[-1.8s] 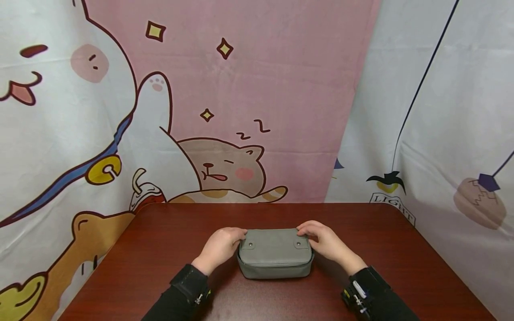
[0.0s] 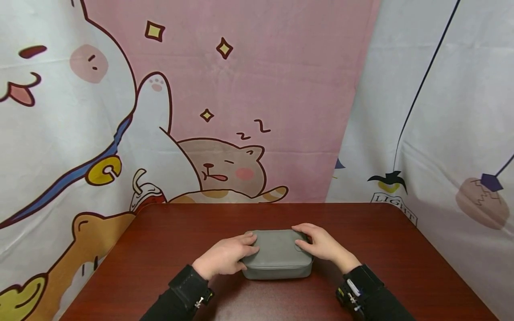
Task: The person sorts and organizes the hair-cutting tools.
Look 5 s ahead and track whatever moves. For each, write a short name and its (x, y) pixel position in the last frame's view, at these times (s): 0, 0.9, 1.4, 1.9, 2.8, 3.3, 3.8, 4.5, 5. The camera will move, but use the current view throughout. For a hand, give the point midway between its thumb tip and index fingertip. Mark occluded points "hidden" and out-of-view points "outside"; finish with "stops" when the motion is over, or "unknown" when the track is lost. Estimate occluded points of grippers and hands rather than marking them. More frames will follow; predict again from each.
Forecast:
gray zippered tool pouch: (276, 253) (275, 253) (263, 257) (259, 261) (260, 261) (260, 261) (260, 261) (264, 258) (272, 253)
left hand: (254, 259) (247, 242) (241, 230) (242, 228) (242, 229) (242, 229) (242, 229) (241, 230) (243, 236)
right hand: (297, 236) (303, 244) (294, 258) (291, 265) (288, 266) (289, 268) (290, 273) (302, 256) (309, 241)

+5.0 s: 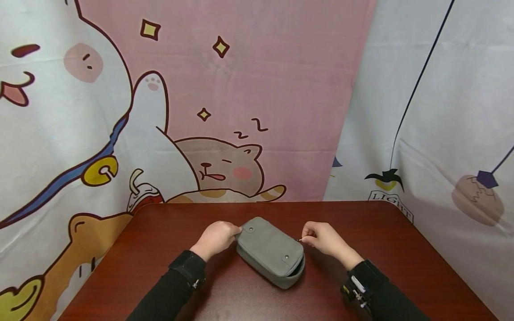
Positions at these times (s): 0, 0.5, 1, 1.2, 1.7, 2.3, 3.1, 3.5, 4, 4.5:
left hand: (241, 235) (242, 238) (254, 239) (264, 241) (273, 245) (277, 246) stops

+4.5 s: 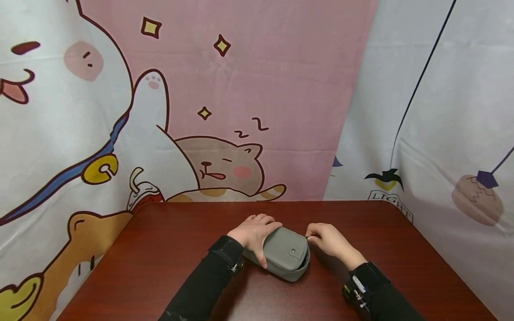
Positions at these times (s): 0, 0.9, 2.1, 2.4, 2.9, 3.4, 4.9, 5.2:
right hand: (311, 241) (317, 245) (320, 250) (320, 252) (321, 253) (321, 256) (319, 261) (318, 263)

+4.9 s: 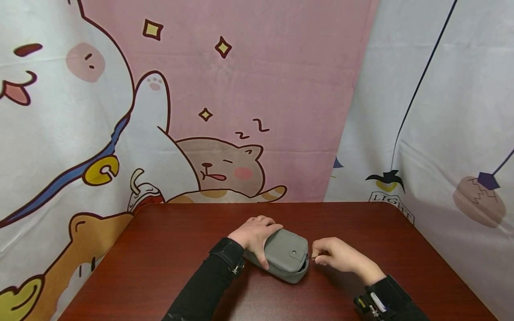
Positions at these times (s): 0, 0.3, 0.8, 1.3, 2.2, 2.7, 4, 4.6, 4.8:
right hand: (320, 262) (319, 265) (318, 268) (317, 269) (316, 274) (315, 276) (316, 264) (316, 253) (316, 250)

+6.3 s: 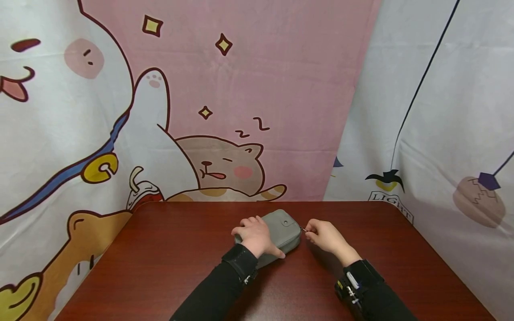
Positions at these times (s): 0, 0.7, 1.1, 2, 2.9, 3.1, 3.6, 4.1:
left hand: (273, 238) (264, 240) stops

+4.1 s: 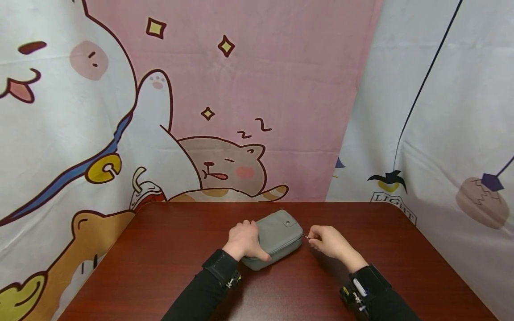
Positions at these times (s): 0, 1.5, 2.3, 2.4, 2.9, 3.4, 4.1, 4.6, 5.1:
right hand: (314, 242) (311, 248) (309, 248) (308, 249) (301, 252) (299, 253) (294, 256) (290, 259) (287, 260)

